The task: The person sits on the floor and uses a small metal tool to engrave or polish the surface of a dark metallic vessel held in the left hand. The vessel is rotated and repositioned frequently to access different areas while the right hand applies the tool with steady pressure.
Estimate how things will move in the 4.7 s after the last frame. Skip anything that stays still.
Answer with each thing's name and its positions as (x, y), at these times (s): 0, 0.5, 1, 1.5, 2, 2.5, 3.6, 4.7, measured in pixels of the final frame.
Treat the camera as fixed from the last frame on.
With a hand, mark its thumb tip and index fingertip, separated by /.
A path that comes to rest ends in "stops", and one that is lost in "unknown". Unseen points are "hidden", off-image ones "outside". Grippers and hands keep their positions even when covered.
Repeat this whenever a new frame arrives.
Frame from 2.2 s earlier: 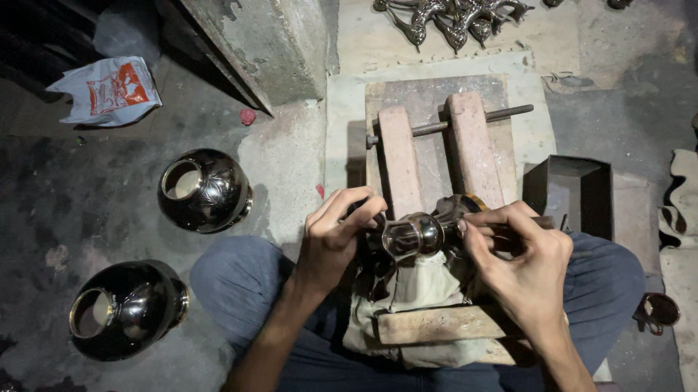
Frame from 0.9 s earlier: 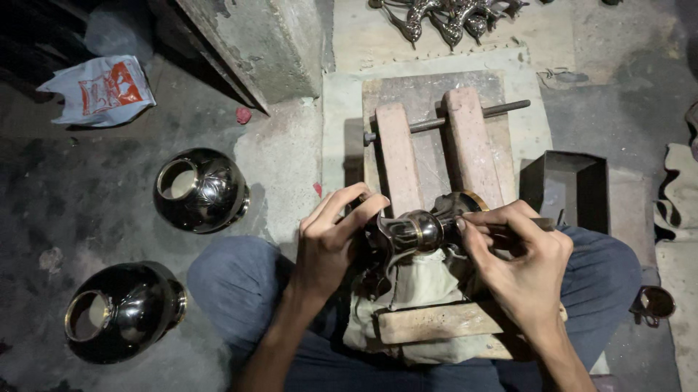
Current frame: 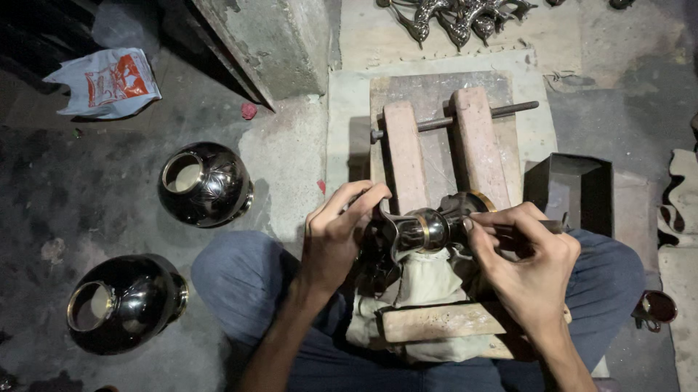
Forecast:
slim metal engraving tool: (513, 226) (514, 229) (515, 228) (513, 231) (513, 229) (513, 231) (505, 241) hidden
loose wooden block: (450, 321) (450, 321) (450, 321) (450, 321) (450, 321) (450, 321) (450, 321) outside
left hand: (373, 203)/(385, 184) (375, 209)/(373, 178) (369, 204)/(380, 185) (373, 208)/(367, 183) (377, 211)/(381, 186) (372, 208)/(366, 180) (373, 210)/(370, 180) (374, 214)/(385, 182)
right hand: (478, 224)/(480, 214) (477, 226)/(482, 218) (478, 225)/(480, 215) (476, 228)/(480, 218) (478, 226)/(481, 218) (476, 230)/(481, 220) (476, 242)/(476, 233) (671, 348)/outside

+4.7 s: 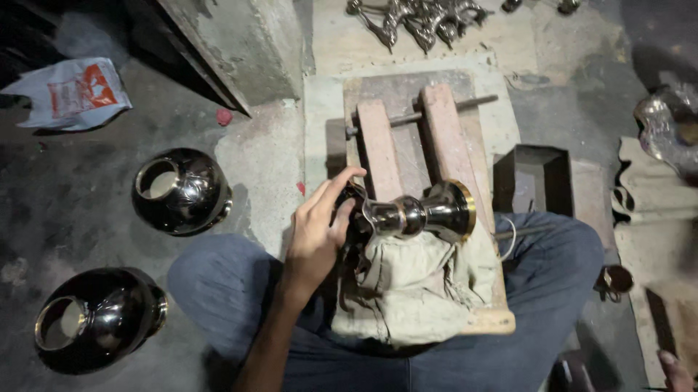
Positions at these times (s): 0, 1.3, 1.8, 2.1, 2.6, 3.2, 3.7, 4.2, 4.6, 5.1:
slim metal engraving tool: hidden (486, 218) (482, 215) (481, 213) (482, 216) (483, 208) (483, 202) (483, 207) stops
loose wooden block: (678, 321) (626, 342) stops
left hand: (351, 202)/(359, 170) (355, 200)/(362, 179) (352, 195)/(358, 178) (354, 197)/(360, 176) (350, 202)/(356, 175) (352, 207)/(367, 179) (348, 202)/(362, 181) (355, 211)/(360, 181) (353, 210)/(354, 177) (360, 210)/(373, 178)
right hand: (628, 314)/(661, 298) (454, 218)/(467, 189) (451, 216)/(455, 207) (450, 215)/(454, 206) (451, 219)/(454, 210) (452, 208)/(454, 197) stops

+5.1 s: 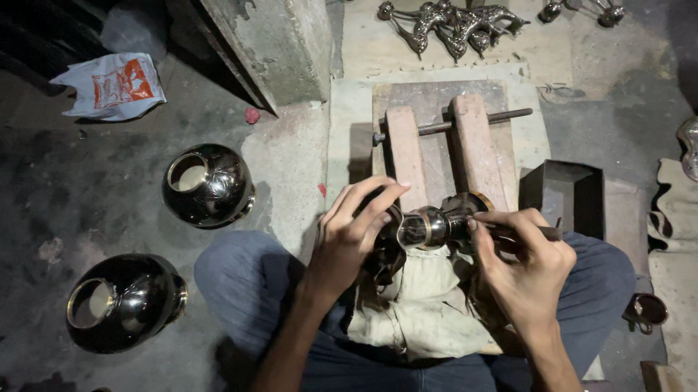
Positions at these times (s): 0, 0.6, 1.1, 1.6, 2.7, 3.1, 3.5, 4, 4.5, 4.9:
left hand: (385, 217)/(401, 187) (378, 212)/(386, 186) (378, 209)/(406, 182) (375, 206)/(391, 184) (377, 214)/(385, 184) (380, 217)/(383, 173) (392, 225)/(395, 191) (379, 215)/(385, 175) (374, 210)/(386, 188) (376, 208)/(375, 181)

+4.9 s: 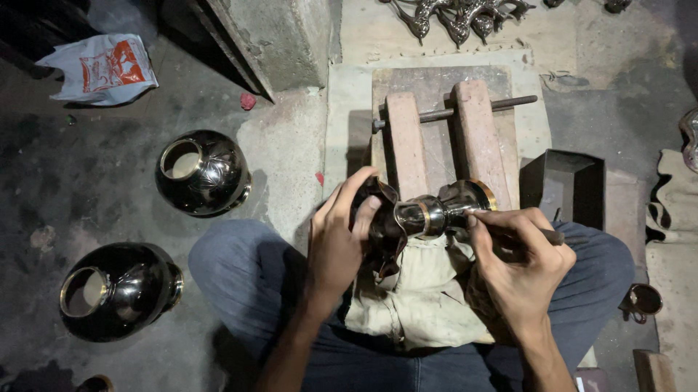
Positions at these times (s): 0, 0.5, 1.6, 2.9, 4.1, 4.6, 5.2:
dark metal vase with fluted rim: (429, 216) (429, 216) (429, 217) (433, 216) (440, 221) (482, 223) (479, 233)
slim metal engraving tool: (513, 225) (514, 226) (520, 227) (507, 224) (521, 247) (568, 248) (572, 250)
left hand: (374, 196)/(374, 168) (376, 199)/(387, 173) (371, 198)/(374, 169) (379, 209)/(381, 158) (406, 226)/(384, 170) (452, 226)/(430, 164) (429, 278)/(434, 235)
right hand: (478, 219)/(483, 212) (477, 218)/(484, 211) (482, 223)/(487, 210) (472, 218)/(474, 209) (482, 238)/(491, 227) (527, 234)/(532, 225) (532, 235)/(537, 225)

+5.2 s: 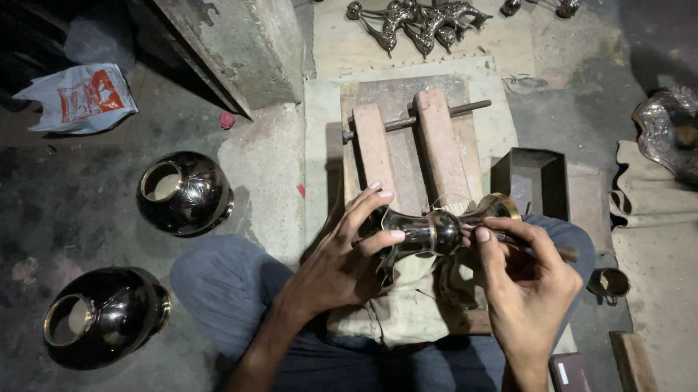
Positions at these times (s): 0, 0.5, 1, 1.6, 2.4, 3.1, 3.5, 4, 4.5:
dark metal vase with fluted rim: (441, 232) (441, 235) (441, 232) (440, 226) (439, 223) (438, 214) (435, 223) (422, 219) (419, 217)
slim metal engraving tool: (521, 241) (521, 242) (520, 242) (517, 246) (513, 252) (502, 254) (514, 252) (491, 235) (488, 228)
left hand: (401, 278)/(397, 236) (402, 278)/(402, 248) (405, 286)/(405, 242) (404, 276)/(401, 222) (400, 270)/(389, 192) (401, 249)/(379, 169) (397, 247)/(371, 180) (385, 286)/(362, 186) (388, 275)/(364, 195)
right hand: (486, 230)/(490, 220) (486, 237)/(488, 227) (484, 233)/(487, 224) (481, 238)/(487, 228) (477, 241)/(484, 237) (470, 246)/(476, 239) (477, 240)/(485, 236) (457, 227)/(462, 217) (452, 224)/(456, 212)

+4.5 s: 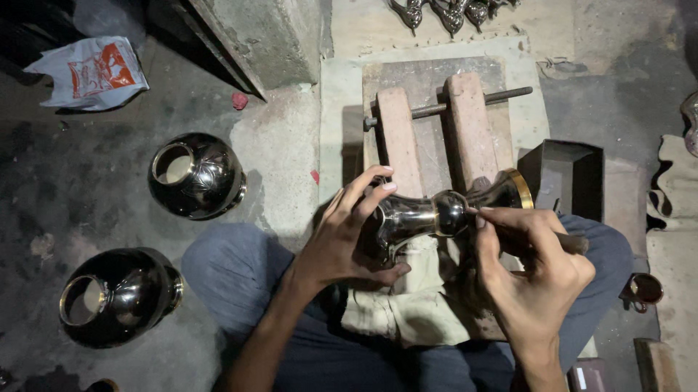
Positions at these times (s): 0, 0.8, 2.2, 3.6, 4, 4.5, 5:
slim metal engraving tool: (528, 230) (526, 236) (528, 249) (519, 241) (520, 241) (522, 244) (518, 247)
left hand: (409, 272)/(389, 187) (410, 274)/(388, 186) (399, 262)/(378, 175) (396, 293)/(351, 193) (393, 285)/(367, 180) (391, 273)/(370, 176) (382, 244)/(370, 163)
right hand: (486, 223)/(491, 211) (486, 228)/(492, 219) (487, 241)/(494, 234) (477, 234)/(482, 224) (480, 231)/(483, 229) (481, 234)/(486, 230) (477, 237)/(483, 235)

